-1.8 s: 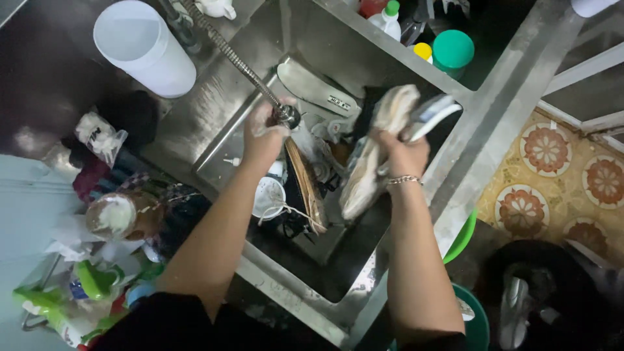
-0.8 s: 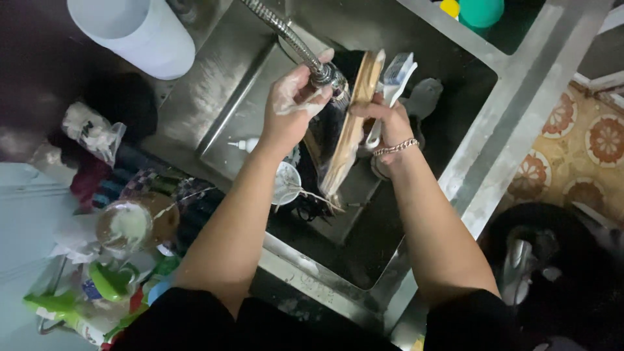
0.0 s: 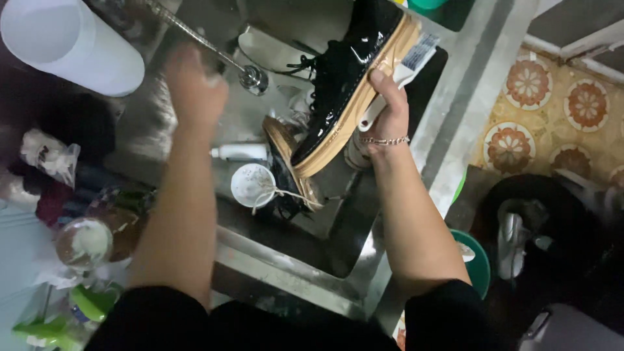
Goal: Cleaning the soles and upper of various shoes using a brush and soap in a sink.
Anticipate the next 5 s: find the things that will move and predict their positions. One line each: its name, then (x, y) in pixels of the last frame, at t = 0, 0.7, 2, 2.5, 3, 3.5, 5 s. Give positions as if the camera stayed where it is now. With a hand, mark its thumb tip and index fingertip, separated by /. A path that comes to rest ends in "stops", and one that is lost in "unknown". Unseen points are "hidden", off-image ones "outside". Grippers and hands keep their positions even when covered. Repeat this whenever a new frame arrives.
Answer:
black sneaker with tan sole: (351, 88) (339, 105) (175, 304) (245, 285) (286, 259) (290, 254) (300, 267)
white scrub brush with blue bristles: (408, 68) (395, 79) hidden (359, 213) (349, 317) (361, 295) (364, 306)
left hand: (216, 75)/(198, 40) (220, 124)/(208, 85) (214, 335)/(159, 313) (278, 325)/(272, 303) (326, 303)/(332, 272) (333, 298)/(338, 272) (336, 313)/(340, 287)
right hand: (377, 73)/(372, 56) (375, 82)/(351, 71) (279, 169)/(284, 163) (364, 250)/(362, 215) (364, 296)/(370, 300) (381, 284)/(383, 289) (382, 297)/(385, 298)

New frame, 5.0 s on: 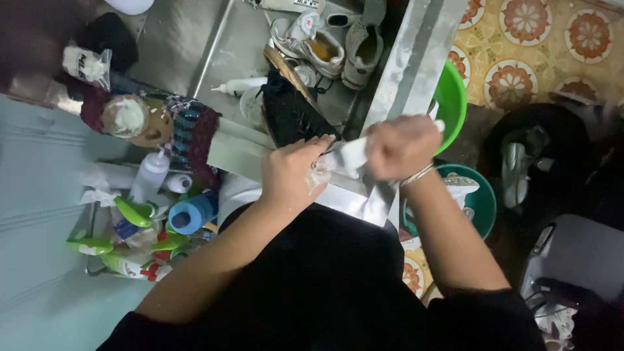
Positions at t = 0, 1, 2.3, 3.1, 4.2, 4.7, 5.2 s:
black sneaker with tan sole: (295, 121) (314, 127) (341, 148) (334, 147) (335, 151) (329, 148) (322, 147)
white scrub brush with blue bristles: (356, 154) (388, 126) (430, 140) (410, 155) (425, 145) (402, 164) (397, 160)
left hand: (332, 166)/(331, 134) (332, 175)/(338, 135) (354, 175)/(370, 144) (356, 177)/(370, 143) (357, 182)/(370, 150) (354, 186)/(366, 153) (342, 175)/(356, 155)
right hand: (370, 142)/(374, 143) (394, 127)/(401, 138) (429, 153)/(443, 123) (403, 173)/(414, 141) (411, 172)/(421, 143) (412, 174)/(416, 144) (399, 174)/(405, 149)

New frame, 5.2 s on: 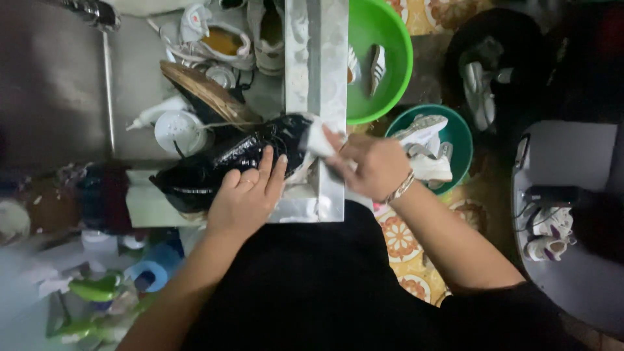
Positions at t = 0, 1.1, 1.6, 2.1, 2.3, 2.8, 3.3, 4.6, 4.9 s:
black sneaker with tan sole: (239, 161) (242, 161) (239, 164) (255, 165) (246, 178) (263, 182) (270, 183) stops
white scrub brush with blue bristles: (322, 142) (333, 123) (329, 156) (313, 130) (315, 127) (301, 180) (310, 187) (299, 224) (298, 230)
left hand: (275, 180)/(279, 154) (278, 181)/(284, 159) (280, 178)/(280, 155) (279, 180)/(262, 144) (249, 219)/(217, 167) (261, 235)/(236, 200) (269, 243)/(249, 222) (275, 245)/(254, 216) (273, 245)/(254, 214)
right hand: (330, 156)/(325, 127) (334, 143)/(345, 113) (330, 172)/(338, 145) (324, 152)/(317, 117) (329, 152)/(317, 119) (321, 184)/(306, 159) (325, 194)/(320, 179) (324, 214)/(311, 192) (324, 216)/(307, 198)

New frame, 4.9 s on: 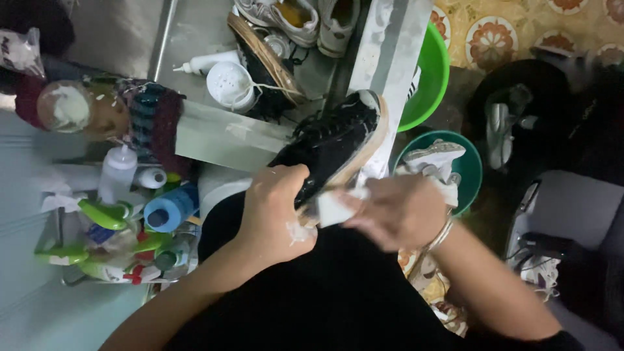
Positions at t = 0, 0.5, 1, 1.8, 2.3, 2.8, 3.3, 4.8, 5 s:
black sneaker with tan sole: (330, 151) (328, 151) (327, 152) (325, 151) (324, 147) (306, 113) (303, 113) stops
white scrub brush with blue bristles: (337, 208) (366, 169) (364, 163) (350, 172) (380, 129) (332, 164) (323, 186) (335, 148) (337, 164)
left hand: (309, 216)/(304, 179) (309, 215)/(305, 179) (303, 213)/(293, 173) (299, 213)/(289, 170) (301, 207)/(288, 167) (312, 179)/(296, 154) (317, 176)/(300, 151) (316, 181)/(299, 149) (320, 180)/(298, 146)
right hand: (366, 201)/(356, 179) (368, 187)/(358, 162) (370, 184)/(364, 157) (374, 169)/(376, 149) (375, 167)/(376, 144) (338, 181)/(336, 160) (336, 185)/(331, 154) (334, 185)/(331, 152) (337, 185)/(335, 155)

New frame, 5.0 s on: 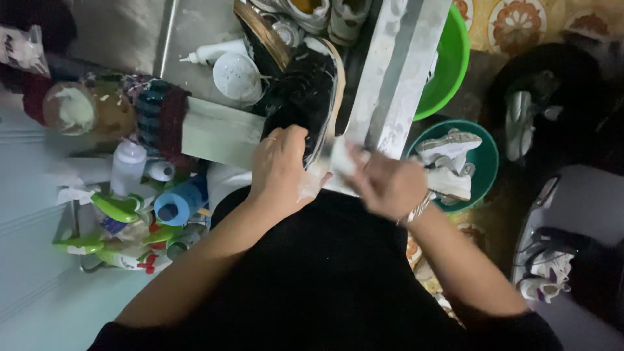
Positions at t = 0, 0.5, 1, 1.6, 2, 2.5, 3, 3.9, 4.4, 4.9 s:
black sneaker with tan sole: (307, 102) (303, 99) (300, 100) (282, 96) (190, 144) (211, 126) (258, 73) (263, 78) (277, 71) (301, 67)
white scrub brush with blue bristles: (344, 158) (348, 163) (348, 171) (358, 151) (255, 71) (289, 75) (347, 82) (353, 50) (354, 106) (369, 54)
left hand: (327, 174)/(304, 138) (324, 175)/(312, 129) (340, 170)/(319, 124) (319, 167)/(287, 125) (234, 223)/(168, 158) (259, 191)/(230, 145) (328, 99)/(270, 59) (326, 105)/(275, 67) (326, 94)/(275, 51) (335, 84)/(302, 53)
right hand: (344, 179)/(343, 148) (356, 174)/(356, 145) (358, 174)/(359, 147) (357, 153)/(356, 120) (274, 84)/(254, 62) (262, 75)/(260, 59) (360, 114)/(374, 67) (350, 103)/(363, 61) (352, 124)/(371, 89) (357, 106)/(376, 72)

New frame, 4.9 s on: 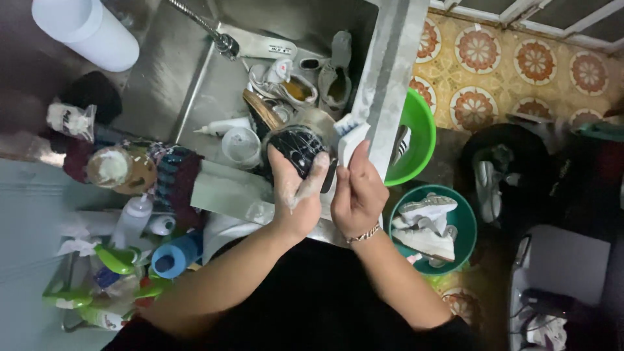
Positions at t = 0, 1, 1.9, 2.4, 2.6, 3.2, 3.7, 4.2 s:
black sneaker with tan sole: (299, 146) (288, 128) (322, 146) (319, 179) stops
white scrub brush with blue bristles: (351, 138) (353, 178) (407, 131) (401, 158) (381, 165) (377, 163) (338, 193) (325, 203)
left hand: (324, 160)/(300, 137) (290, 141)/(271, 112) (348, 162)/(339, 144) (359, 136)/(335, 146) (364, 139)/(339, 148) (362, 143)/(353, 150) stops
right hand: (343, 175)/(356, 151) (347, 194)/(356, 172) (361, 165)/(367, 143) (397, 187)/(413, 159) (386, 189)/(391, 165) (368, 198)/(369, 179) (348, 211)/(349, 202) (352, 207)/(356, 202)

